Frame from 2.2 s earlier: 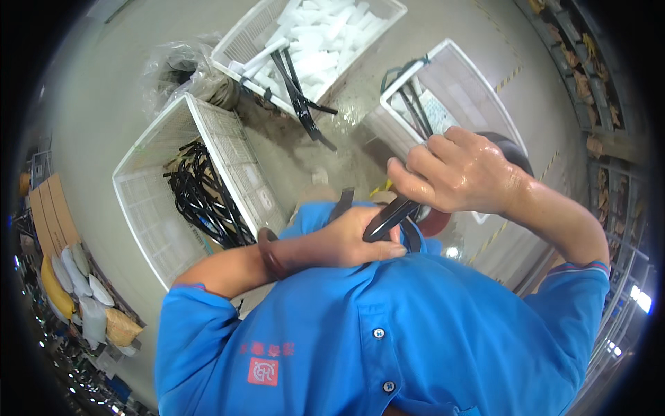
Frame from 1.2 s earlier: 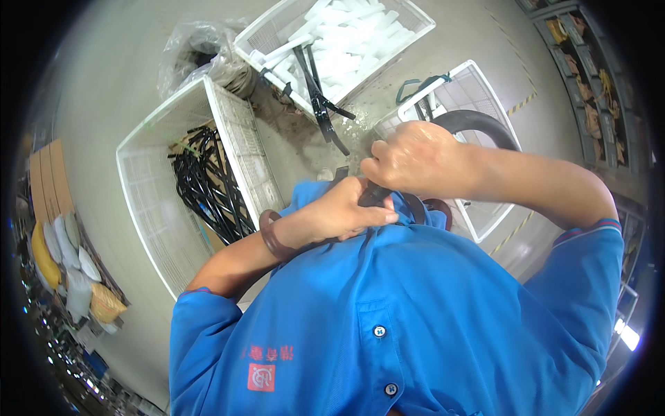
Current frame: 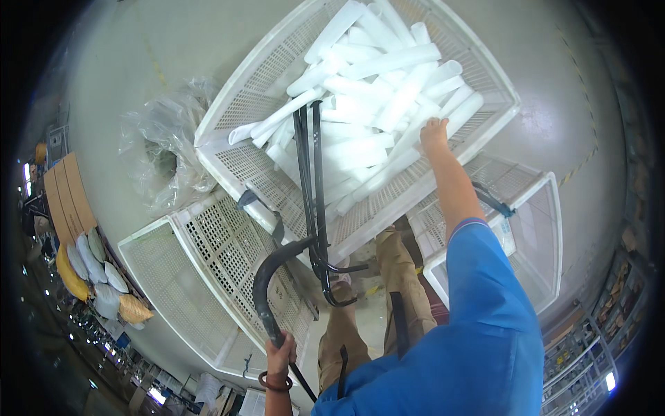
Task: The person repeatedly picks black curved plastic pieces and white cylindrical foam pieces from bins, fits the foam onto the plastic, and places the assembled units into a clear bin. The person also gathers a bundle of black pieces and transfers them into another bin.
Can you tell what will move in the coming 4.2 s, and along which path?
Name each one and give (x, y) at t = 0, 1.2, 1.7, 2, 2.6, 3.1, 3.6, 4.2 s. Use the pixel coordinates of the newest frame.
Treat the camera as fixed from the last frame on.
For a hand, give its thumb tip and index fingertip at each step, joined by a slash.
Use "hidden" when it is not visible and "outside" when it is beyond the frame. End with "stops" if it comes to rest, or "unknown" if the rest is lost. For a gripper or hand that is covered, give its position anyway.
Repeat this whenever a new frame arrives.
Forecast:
black curved bar: (274, 335) (229, 332) (283, 354) (313, 374) (344, 384) (336, 383) (456, 324) (476, 275)
black foam grip sleeve: (263, 276) outside outside outside outside hidden hidden hidden
white foam tube: (455, 114) (464, 238) (462, 288) (472, 302) (474, 331) (453, 332) (487, 332) (476, 276)
left hand: (290, 333)/(289, 338) outside outside outside outside outside (433, 411)/(446, 396) (329, 357)/(327, 351)
right hand: (428, 139)/(427, 128) (503, 367)/(503, 367) outside outside outside outside (477, 379)/(484, 379) (508, 301)/(515, 295)

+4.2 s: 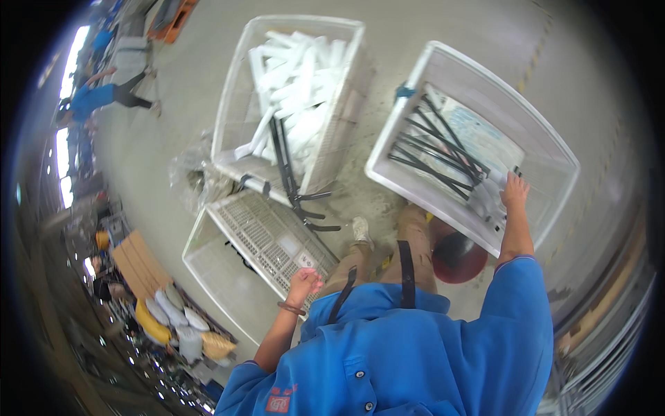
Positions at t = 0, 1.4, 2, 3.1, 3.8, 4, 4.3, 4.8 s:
black curved bar: (290, 172) (267, 298) (370, 294) (382, 264) (418, 339) (417, 349) (415, 352) (398, 377)
black foam grip sleeve: hidden hidden hidden (460, 256) (503, 332) (508, 343) (500, 357) (473, 386)
left hand: (314, 273)/(314, 271) (269, 297)/(248, 284) (382, 299)/(392, 298) (391, 263)/(389, 262) (438, 359)/(433, 350) (434, 369)/(432, 361) (432, 370)/(429, 360) (414, 389)/(416, 379)
right hand: (506, 187)/(510, 177) (301, 325)/(307, 332) (447, 320)/(452, 304) (460, 271)/(466, 257) (499, 333)/(510, 333) (507, 342)/(515, 344) (497, 353)/(508, 358) (459, 394)/(460, 375)

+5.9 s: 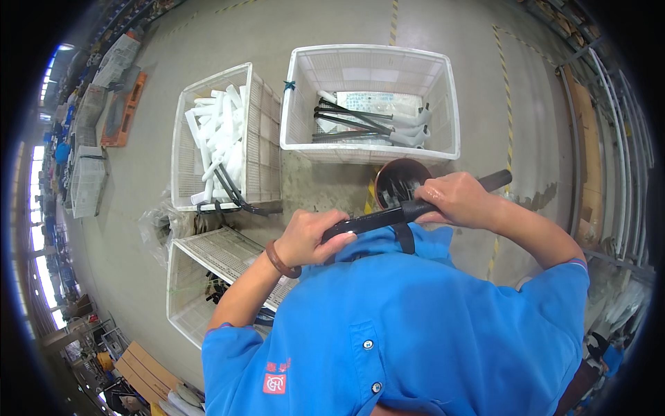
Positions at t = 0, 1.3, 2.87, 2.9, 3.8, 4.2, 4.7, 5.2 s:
black curved bar: (327, 235) (323, 242) (193, 270) (199, 268) (210, 251) (214, 246) (201, 250) (213, 240)
black foam grip sleeve: (457, 194) (404, 107) (157, 186) (162, 181) (169, 185) (206, 212) (184, 220) (209, 227)
left hand: (352, 239)/(347, 224) (353, 251)/(341, 245) (203, 260)/(210, 264) (206, 256)/(212, 260) (217, 242)/(221, 245) (216, 237)/(216, 237) (204, 241)/(207, 249) (208, 241)/(219, 238)
right hand: (421, 224)/(422, 200) (402, 129)/(404, 107) (163, 176)/(145, 177) (169, 180)/(156, 173) (194, 217)/(186, 215) (212, 216)/(205, 214) (207, 170)/(198, 162) (236, 126)/(246, 122)

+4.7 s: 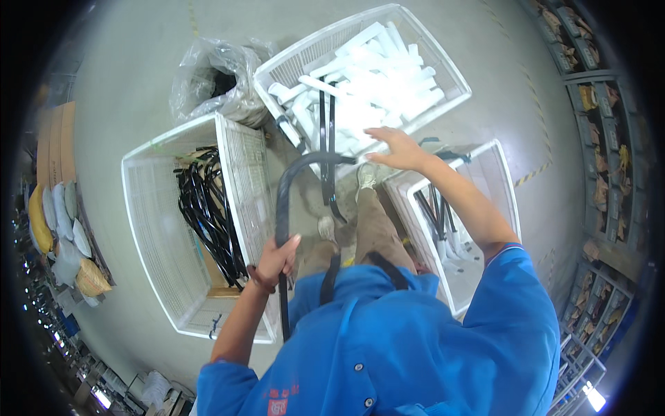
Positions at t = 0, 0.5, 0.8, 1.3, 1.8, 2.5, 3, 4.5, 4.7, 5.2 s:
black curved bar: (283, 239) (269, 253) (259, 212) (281, 185) (286, 215) (360, 264) (461, 293) hidden hidden (444, 236)
black foam grip sleeve: (290, 174) (278, 167) (290, 112) (327, 116) (342, 211) hidden hidden hidden hidden hidden
white foam tube: hidden (405, 93) (401, 135) (400, 121) (439, 175) (458, 253) (474, 343) hidden hidden (449, 257)
black curved bar: (331, 156) (331, 156) (331, 156) (331, 156) (331, 156) (331, 156) (331, 156) (381, 157) (404, 200) (403, 298)
left hand: (297, 236)/(291, 248) (277, 202)/(291, 213) (282, 154)/(295, 167) (308, 182)/(307, 190) (325, 284)/(316, 275) (410, 339)/(409, 323) (395, 215)/(391, 207) (266, 288)/(267, 287) (295, 264)/(289, 250) (414, 308)/(426, 306)
right hand: (371, 160)/(368, 129) (385, 91)/(394, 98) (397, 113)/(388, 111) (407, 102)/(396, 97) (463, 229)/(496, 209) (447, 320)/(446, 319) (489, 323)/(492, 320) (386, 187)/(391, 189) (414, 254)/(429, 254) (425, 325)/(436, 318)

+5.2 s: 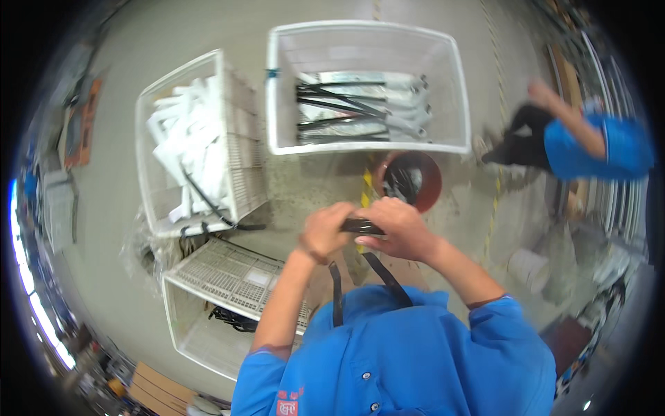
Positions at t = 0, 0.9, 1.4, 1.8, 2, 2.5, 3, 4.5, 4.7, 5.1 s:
black curved bar: (348, 226) (310, 240) (362, 202) (378, 206) (382, 212) (391, 227) (419, 266) (364, 329) (308, 326) (244, 295)
black foam grip sleeve: hidden (406, 190) (464, 209) (487, 185) (491, 184) (484, 210) (493, 241) (399, 239) (289, 224) (216, 260)
left hand: (348, 228)/(354, 213) (311, 226)/(299, 223) (381, 199)/(375, 195) (424, 215)/(416, 203) (433, 225)/(422, 209) (437, 241)/(421, 226) (459, 282)/(444, 269) (386, 335)/(380, 331) (327, 332)/(326, 331) (249, 296)/(243, 287)
right hand: (367, 235)/(366, 214) (408, 184)/(407, 183) (469, 228)/(470, 201) (481, 191)/(483, 173) (486, 190)/(488, 174) (474, 222)/(472, 199) (496, 261)/(481, 243) (381, 270)/(364, 269) (309, 300)/(299, 300) (224, 259)/(216, 251)

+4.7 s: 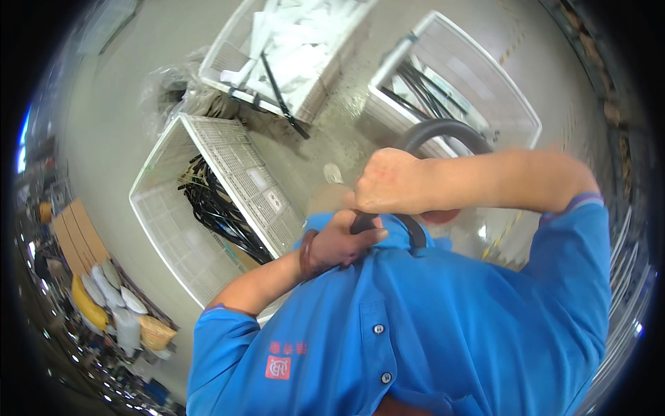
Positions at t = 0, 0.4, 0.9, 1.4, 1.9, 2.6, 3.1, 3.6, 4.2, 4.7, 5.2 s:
black curved bar: (361, 224) (301, 159) (268, 100) (252, 135) (231, 108) (207, 140) (244, 156) (291, 148) (290, 167) (323, 190) (346, 208)
black foam grip sleeve: (428, 130) (327, 109) (282, 29) (244, 111) (225, 81) (202, 68) (250, 66) (315, 55) (308, 69) (347, 120) (361, 171)
white foam tube: hidden hidden hidden (294, 31) (305, 41) (357, 33) (412, 73) (453, 97) (453, 105) (440, 114) (416, 115)
left hand: (384, 235)/(378, 236) (321, 162)/(313, 153) (280, 95)/(280, 97) (246, 136)/(262, 134) (224, 107)/(242, 107) (198, 139)/(222, 142) (234, 153)/(260, 163) (283, 143)/(306, 158) (285, 163)/(304, 174) (336, 193)/(339, 202) (363, 217)/(356, 221)
right hand: (384, 199)/(378, 193) (342, 112)/(339, 101) (271, 77)/(267, 75) (300, 40)/(299, 30) (330, 43)/(325, 33) (395, 47)/(388, 25) (447, 102)/(449, 78) (478, 128)/(483, 108) (477, 133)/(483, 112) (443, 128)/(447, 92) (438, 134)/(417, 101)

